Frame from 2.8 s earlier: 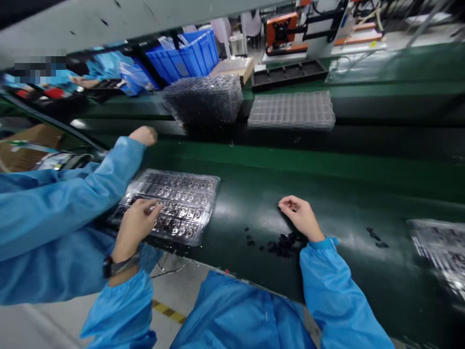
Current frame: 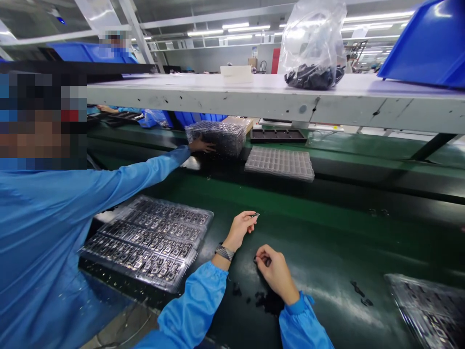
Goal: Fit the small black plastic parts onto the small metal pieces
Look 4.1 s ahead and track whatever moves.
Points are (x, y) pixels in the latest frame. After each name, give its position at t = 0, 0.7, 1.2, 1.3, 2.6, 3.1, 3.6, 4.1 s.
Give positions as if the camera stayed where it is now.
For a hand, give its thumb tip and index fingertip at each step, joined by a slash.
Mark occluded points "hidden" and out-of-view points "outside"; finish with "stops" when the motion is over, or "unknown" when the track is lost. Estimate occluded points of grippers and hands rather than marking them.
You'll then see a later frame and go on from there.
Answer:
small metal piece: (256, 215) (263, 229) (271, 238) (272, 238) (272, 240) (271, 239) (267, 246) (121, 247)
small black plastic part: (255, 260) (270, 247) (276, 243) (276, 243) (275, 244) (273, 243) (270, 248) hidden
left hand: (259, 218)/(256, 215) (265, 232)/(265, 228) (272, 240)/(271, 240) (273, 240)/(272, 240) (275, 242)/(270, 243) (274, 243)/(271, 244) (269, 250)/(266, 250) (126, 247)/(116, 250)
right hand: (259, 260)/(257, 260) (271, 246)/(274, 248) (277, 242)/(280, 243) (277, 243)/(279, 243) (275, 242)/(278, 243) (275, 240)/(275, 246) (279, 240)/(278, 242) (278, 242)/(279, 244)

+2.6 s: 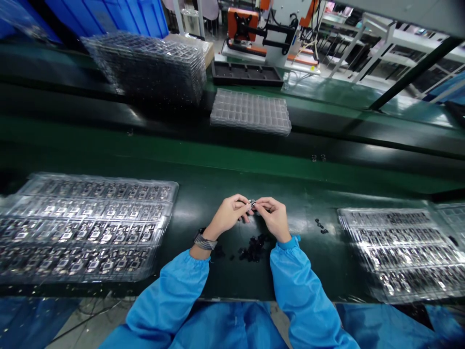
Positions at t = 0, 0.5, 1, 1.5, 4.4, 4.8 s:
small metal piece: (251, 204) (251, 203) (248, 212) (2, 269) hidden hidden
small metal piece: (130, 132) (130, 132) (130, 132) (130, 132) (248, 173) (226, 187)
left hand: (254, 205)/(249, 205) (254, 206)/(249, 206) (250, 216)/(246, 216) (15, 267)/(3, 269) (231, 177)/(231, 170) (227, 188)/(227, 180)

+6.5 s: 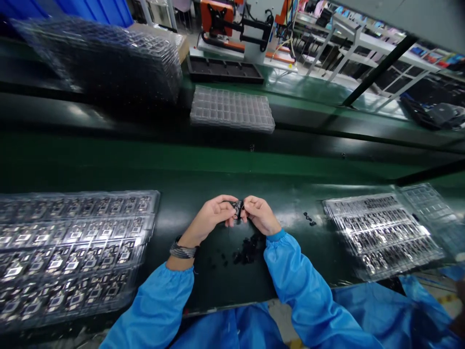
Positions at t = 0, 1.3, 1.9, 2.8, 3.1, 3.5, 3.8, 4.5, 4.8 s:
left hand: (236, 211)/(237, 202) (240, 214)/(242, 205) (239, 214)/(242, 205) (240, 213)/(241, 204) (240, 211)/(241, 204) (241, 211)/(241, 203) (241, 212)/(242, 203) (181, 185)/(201, 187) (182, 185)/(205, 188)

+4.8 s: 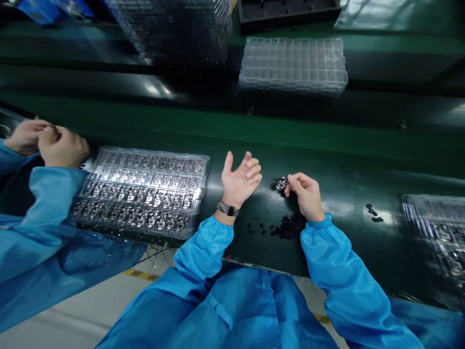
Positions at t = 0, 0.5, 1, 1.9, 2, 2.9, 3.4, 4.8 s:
small metal piece: (281, 183) (281, 182) (284, 178) (188, 210) (153, 199) (192, 181) hidden hidden
small black plastic part: (284, 179) (284, 179) (287, 176) (190, 206) (154, 195) hidden hidden hidden
left hand: (230, 151)/(251, 157) (280, 177)/(278, 168) (285, 184)/(287, 175) (189, 217)/(188, 204) (165, 209)/(161, 199) (191, 184)/(191, 184) (239, 161)/(237, 158) (345, 103)/(338, 110)
right hand: (288, 177)/(288, 185) (289, 175)/(288, 184) (295, 174)/(289, 183) (288, 178)/(284, 185) (288, 178)/(284, 186) (287, 178)/(282, 186) (256, 226)/(255, 215) (265, 197)/(261, 195)

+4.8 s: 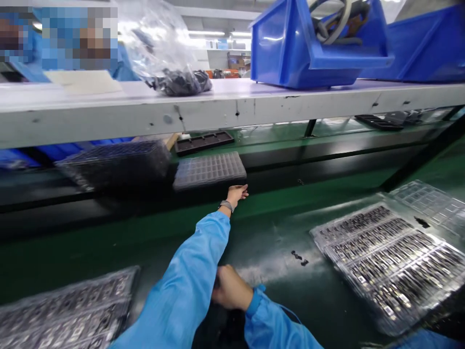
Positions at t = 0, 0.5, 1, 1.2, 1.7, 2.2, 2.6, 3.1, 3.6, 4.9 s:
small metal piece: hidden (172, 225) (206, 258) (210, 260) (212, 261) (211, 262) (213, 263) (215, 266) stops
small black plastic part: hidden (204, 282) (209, 264) (211, 266) (217, 259) (213, 266) stops
left hand: (246, 185)/(246, 189) (164, 227)/(178, 224) (206, 263)/(208, 254) (205, 262)/(209, 255) (208, 265)/(209, 262) (209, 264)/(209, 264) (209, 265)/(209, 264) (212, 267)/(215, 266) (212, 270)/(217, 267) (215, 272)/(217, 267)
right hand: (204, 293)/(201, 292) (206, 279)/(209, 278) (209, 270)/(213, 261) (211, 268)/(214, 263) (217, 260)/(221, 255) (215, 262)/(223, 259) (214, 264)/(222, 262) (213, 267)/(220, 263) (213, 268)/(220, 261) (210, 267)/(217, 273)

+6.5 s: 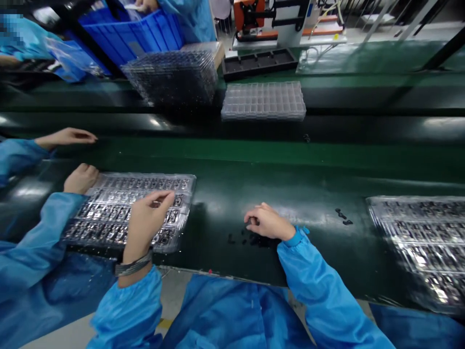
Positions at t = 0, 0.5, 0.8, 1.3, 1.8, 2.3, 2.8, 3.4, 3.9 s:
small metal piece: (307, 138) (307, 138) (307, 138) (305, 133) (303, 129) (284, 112) (249, 179) (244, 186) (241, 186)
small black plastic part: hidden hidden hidden hidden hidden (252, 204) (263, 190) (262, 192) (258, 190)
left hand: (177, 195)/(176, 195) (260, 164)/(259, 167) (277, 151)/(278, 154) (296, 136)/(291, 138) (290, 141)/(288, 135) (274, 121)/(270, 129) (255, 186)/(253, 189) (262, 197)/(257, 197) (261, 195)/(256, 197)
right hand: (249, 227)/(247, 225) (244, 231)/(243, 229) (243, 225)/(243, 221) (242, 213)/(240, 208) unknown

